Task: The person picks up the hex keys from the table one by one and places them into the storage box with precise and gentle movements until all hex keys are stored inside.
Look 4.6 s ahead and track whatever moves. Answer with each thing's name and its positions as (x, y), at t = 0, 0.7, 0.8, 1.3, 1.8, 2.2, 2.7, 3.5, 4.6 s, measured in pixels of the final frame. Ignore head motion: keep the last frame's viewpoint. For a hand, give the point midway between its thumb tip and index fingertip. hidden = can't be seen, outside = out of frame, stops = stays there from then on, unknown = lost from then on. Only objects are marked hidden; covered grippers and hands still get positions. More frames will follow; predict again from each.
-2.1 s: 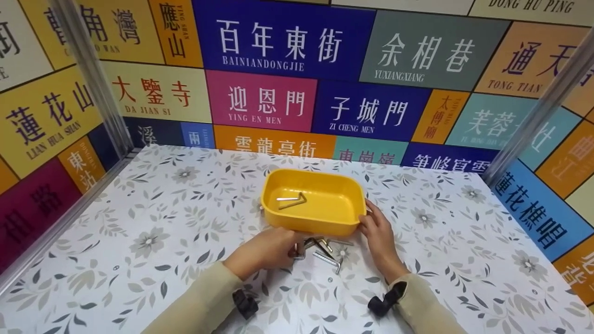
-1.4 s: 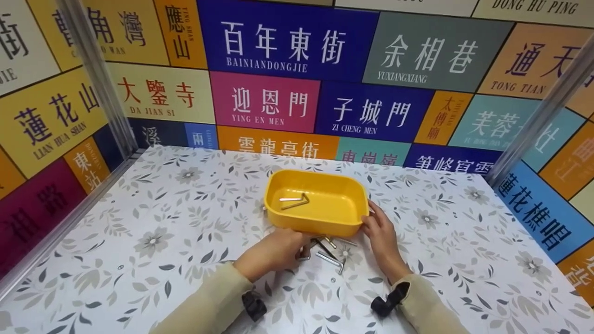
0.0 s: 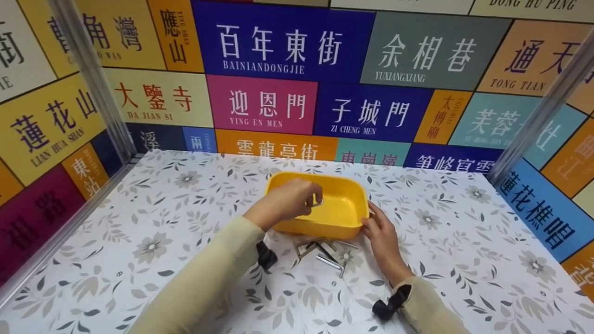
small silver hex key: hidden (312, 196) (312, 196) (311, 205) (306, 204) hidden hidden (295, 202) (295, 202)
left hand: (320, 203) (320, 199) (321, 201) (318, 204) (312, 201) (309, 198) (310, 190) (315, 222) (316, 246)

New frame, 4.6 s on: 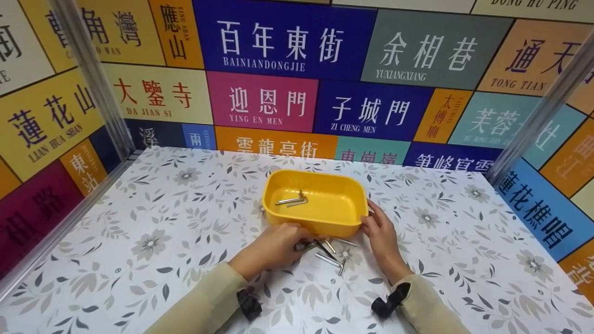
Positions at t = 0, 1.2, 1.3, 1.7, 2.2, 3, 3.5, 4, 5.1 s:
brass-colored hex key: hidden (303, 246) (302, 246) (302, 246) (299, 248) (292, 247) (277, 238) (286, 210) (291, 202)
left hand: (315, 243) (311, 245) (308, 245) (304, 241) (299, 246) (295, 244) (294, 229) (304, 198) (314, 189)

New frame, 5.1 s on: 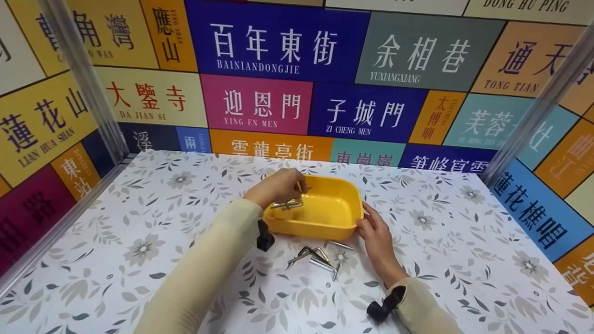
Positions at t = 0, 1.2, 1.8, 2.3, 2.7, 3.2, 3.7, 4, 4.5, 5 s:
brass-colored hex key: (286, 205) (301, 211) (300, 208) (294, 209) stops
left hand: (308, 192) (310, 208) (307, 205) (307, 195) (308, 191) (315, 219) (327, 246) (329, 251) (326, 251) (314, 251)

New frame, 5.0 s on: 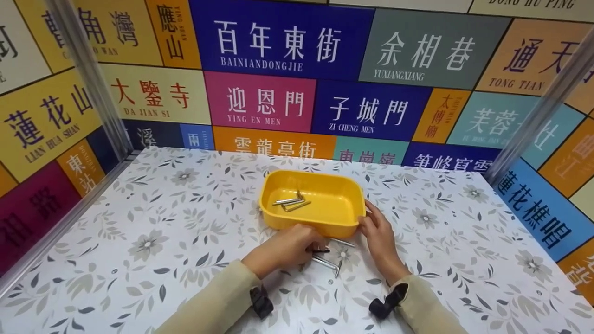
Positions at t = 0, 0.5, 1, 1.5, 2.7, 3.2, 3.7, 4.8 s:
black hex key: (318, 250) (309, 250) (304, 250) (306, 242) (301, 184) (297, 192) (294, 197) (292, 203)
left hand: (317, 248) (311, 248) (306, 247) (309, 241) (308, 182) (303, 189) (295, 193) (294, 195)

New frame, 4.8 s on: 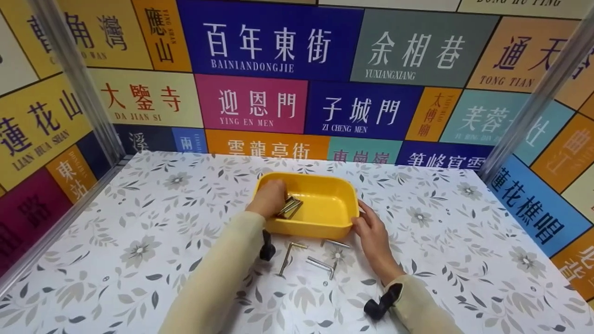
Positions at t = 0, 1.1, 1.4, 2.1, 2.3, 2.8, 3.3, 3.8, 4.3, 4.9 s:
left hand: (288, 197) (297, 189) (297, 193) (294, 231) (292, 238) (290, 246) (289, 251) (286, 253) (288, 251) (293, 246)

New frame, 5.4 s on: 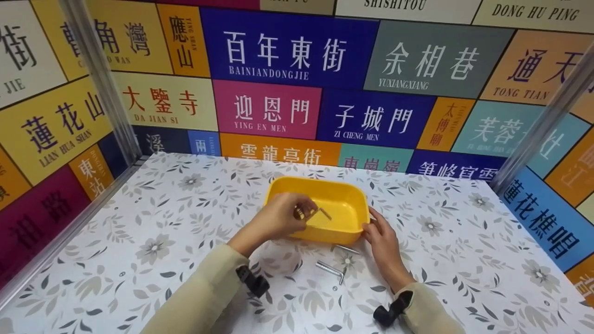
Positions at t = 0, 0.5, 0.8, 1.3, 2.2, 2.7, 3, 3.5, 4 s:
long brass-colored hex key: (314, 212) (323, 186) (331, 183) (342, 188) (339, 202) (338, 203) stops
left hand: (316, 214) (326, 188) (336, 185) (343, 192) (341, 200) (340, 200) (343, 196) (343, 193) (335, 239)

